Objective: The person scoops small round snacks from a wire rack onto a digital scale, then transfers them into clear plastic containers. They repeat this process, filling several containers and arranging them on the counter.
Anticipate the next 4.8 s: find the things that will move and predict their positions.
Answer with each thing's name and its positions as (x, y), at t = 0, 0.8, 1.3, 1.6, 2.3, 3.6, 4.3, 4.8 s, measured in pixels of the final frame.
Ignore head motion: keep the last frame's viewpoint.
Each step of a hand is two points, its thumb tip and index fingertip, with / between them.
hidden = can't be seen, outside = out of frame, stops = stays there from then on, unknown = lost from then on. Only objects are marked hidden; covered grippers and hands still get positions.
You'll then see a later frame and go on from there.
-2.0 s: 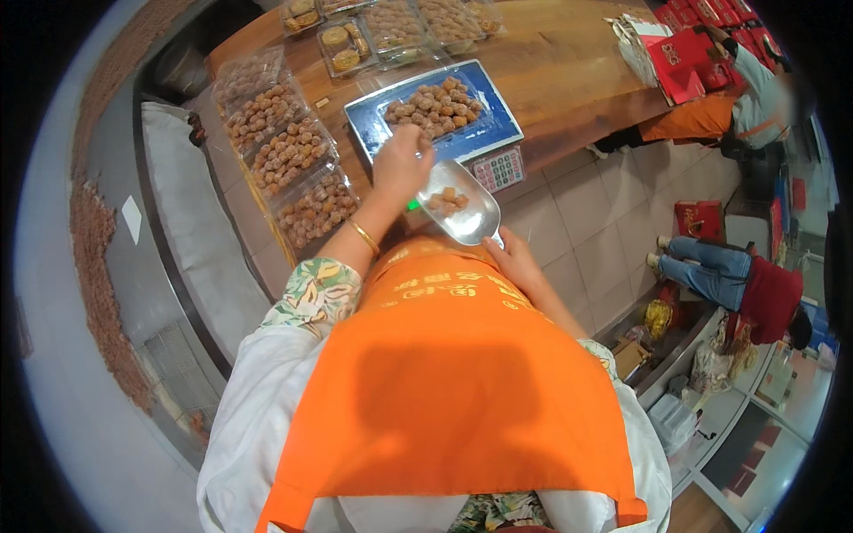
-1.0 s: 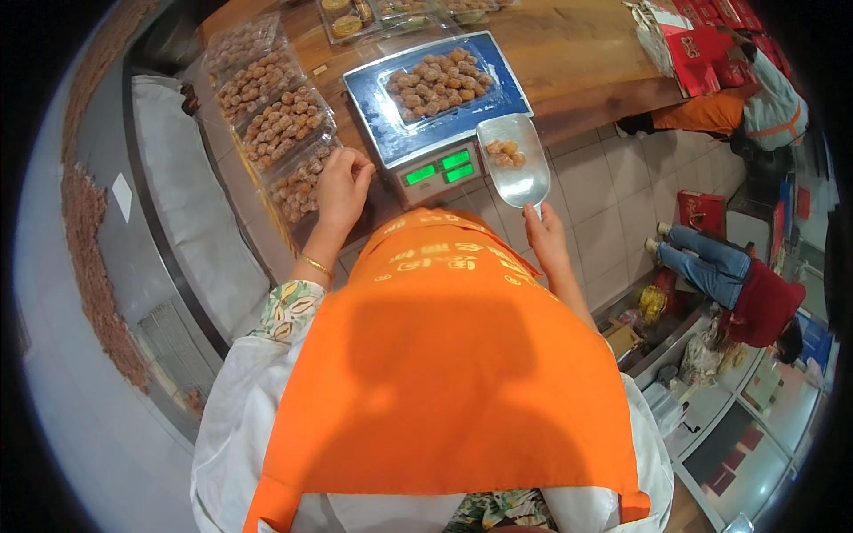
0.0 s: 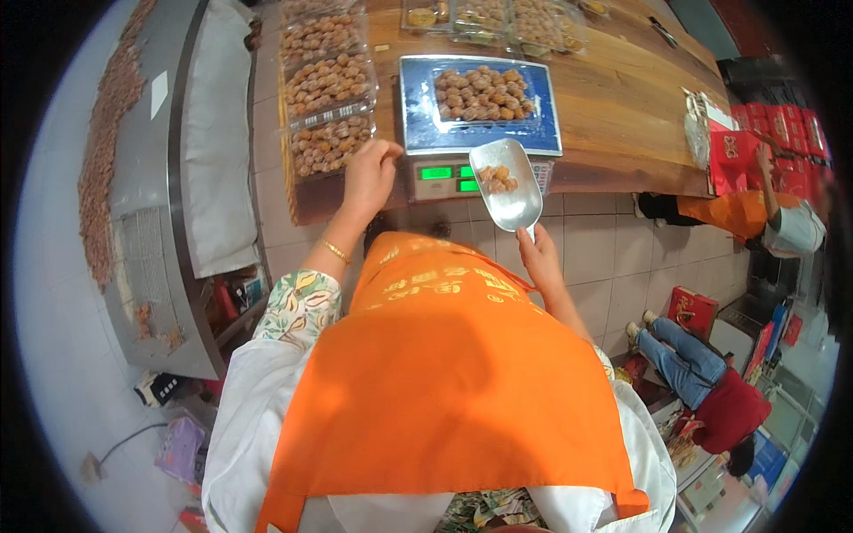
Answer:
metal scoop: (507, 187) (560, 214) (565, 212) (565, 210) (561, 182) (200, 274) (136, 272) (128, 287)
left hand: (394, 157)/(397, 152) (462, 81)/(457, 79) (494, 94)/(486, 84) (493, 79)/(486, 74) (388, 100)/(377, 94) (217, 303)/(211, 310) (227, 377)/(229, 379) (195, 343)/(181, 343)
right hand: (520, 231)/(518, 233) (543, 264)/(539, 273) (545, 262)/(540, 268) (545, 262)/(540, 269) (554, 234)/(550, 240) (269, 242)/(278, 235) (152, 245)/(158, 224) (158, 259)/(153, 252)

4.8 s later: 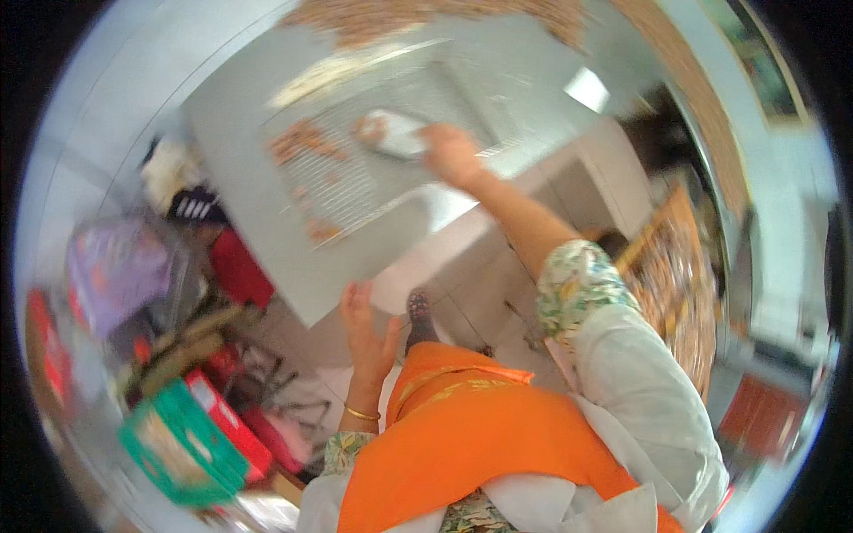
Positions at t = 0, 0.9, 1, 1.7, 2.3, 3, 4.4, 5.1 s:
clear clamshell box full of round snacks: (647, 384) (647, 384) (647, 384) (647, 384) (638, 378) (651, 397) (672, 352) (666, 299)
left hand: (393, 317)/(368, 287) (621, 379)/(635, 363) (638, 376)/(645, 359) (664, 328)/(652, 325) (628, 369)/(626, 354) (643, 382)/(640, 366) (665, 338)/(659, 320) (657, 276)/(647, 259)
right hand: (422, 160)/(421, 142) (648, 397)/(651, 392) (655, 393)/(657, 388) (675, 369)/(667, 358) (637, 386)/(633, 382) (653, 406)/(650, 395) (666, 365)/(670, 351) (665, 310)/(667, 299)

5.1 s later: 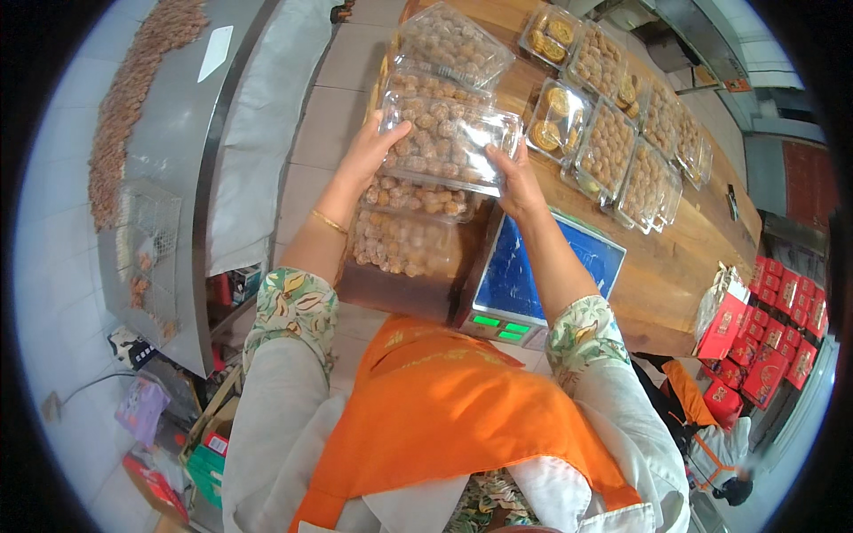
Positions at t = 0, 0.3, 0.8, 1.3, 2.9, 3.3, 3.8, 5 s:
clear clamshell box full of round snacks: (446, 143) (449, 142) (453, 100) (431, 185) (423, 185) (414, 232) (404, 249) (397, 251)
left hand: (407, 125)/(399, 110) (412, 126)/(403, 118) (414, 84)/(408, 82) (394, 180)/(388, 173) (381, 240)/(356, 213) (366, 257)/(361, 229) (351, 256)/(360, 237) (343, 253)/(325, 251)
right hand: (489, 151)/(506, 125) (492, 155)/(507, 128) (511, 108)/(523, 90) (478, 187)/(490, 157) (470, 189)/(484, 154) (451, 249)/(472, 213) (436, 260)/(455, 228) (485, 128)/(512, 97)

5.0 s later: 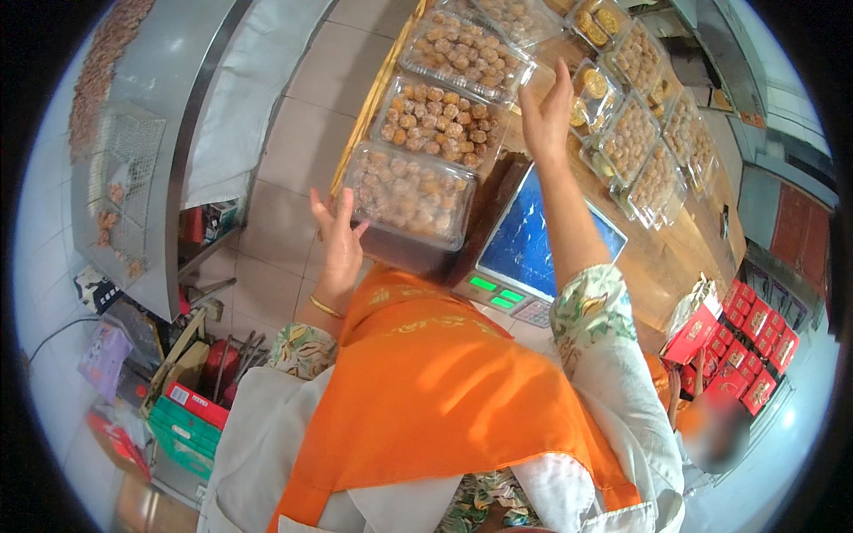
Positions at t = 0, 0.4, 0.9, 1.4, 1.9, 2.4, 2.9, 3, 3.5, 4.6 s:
clear clamshell box full of round snacks: (437, 123) (440, 122) (441, 121) (443, 129) (462, 159) (427, 236) hidden hidden hidden hidden
left hand: (345, 192)/(320, 189) (312, 202)/(318, 200) (341, 180)/(331, 190) (350, 185)/(343, 193) (334, 205)/(325, 201) (385, 309)/(352, 284) (236, 357)/(214, 350) (220, 372)/(206, 372) (276, 445)/(285, 453) (264, 472)/(261, 475)
right hand: (523, 89)/(557, 66) (524, 103)/(517, 98) (510, 121)/(509, 102) (500, 156)/(493, 143) (496, 182)/(505, 147) (356, 293)/(295, 289) (218, 368)/(224, 355) (224, 400)/(224, 381) (267, 343)/(265, 335) (251, 481)/(251, 471)

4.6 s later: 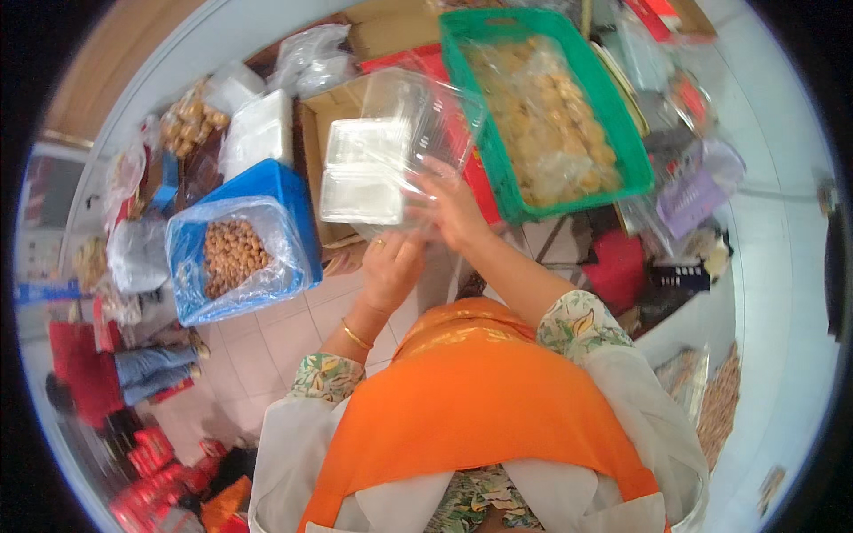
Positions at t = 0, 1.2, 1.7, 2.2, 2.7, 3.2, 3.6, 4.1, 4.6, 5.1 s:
metal scoop: (661, 424) (661, 424) (661, 424) (661, 424) (661, 424) (661, 424) (661, 424) (639, 414) (648, 413) (661, 383)
clear hinged plastic container: (407, 147) (454, 136) (688, 389) (681, 398) (696, 378) (687, 368) (696, 339) (668, 291) (660, 301) (648, 290)
left hand: (415, 244)/(418, 238) (473, 237)/(467, 231) (652, 429)/(666, 424) (701, 371)/(696, 369) (735, 343)/(727, 349) (680, 363)/(679, 359) (692, 346)/(689, 336) (669, 313)/(668, 312) (665, 317)/(665, 316) (653, 313)/(654, 312)
right hand: (422, 179)/(425, 164) (580, 380)/(579, 351) (666, 412)/(674, 397) (671, 430)/(680, 414) (703, 409)/(699, 399) (685, 387)/(685, 384) (677, 386)/(674, 379) (627, 439)/(624, 439) (643, 434)/(639, 437) (660, 405)/(659, 406)

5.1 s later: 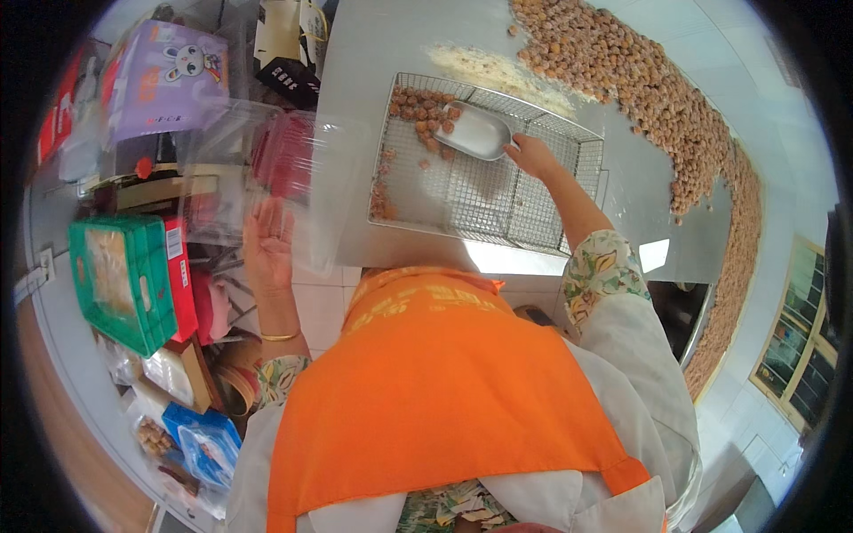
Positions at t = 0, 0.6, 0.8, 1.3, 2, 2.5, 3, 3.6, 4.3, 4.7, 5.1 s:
metal scoop: (473, 132) (467, 124) (460, 121) (420, 111) (434, 132) (495, 176) (412, 214) (466, 183) (459, 144) (418, 149) (414, 206)
clear hinged plastic container: (260, 180) (336, 111) (358, 102) (363, 69) (348, 112) (335, 175) (365, 198) (368, 197) (343, 209) (343, 212) (351, 216)
left hand: (246, 220)/(257, 205) (303, 137)/(313, 131) (330, 101)/(341, 98) (332, 98)/(344, 95) (307, 118)/(320, 114) (292, 175)/(302, 169) (329, 199)/(346, 190) (323, 193)/(338, 184) (300, 221)/(312, 211) (295, 228)/(307, 215) (304, 228)/(315, 217)
right hand: (504, 148)/(513, 145) (499, 140)/(512, 141) (493, 134)/(504, 133) (448, 121)/(457, 119) (473, 145)/(478, 142) (545, 192)/(555, 192) (468, 202)/(482, 193) (532, 188)/(545, 176) (497, 146)/(505, 138) (453, 134)/(455, 125) (453, 201)/(458, 195)

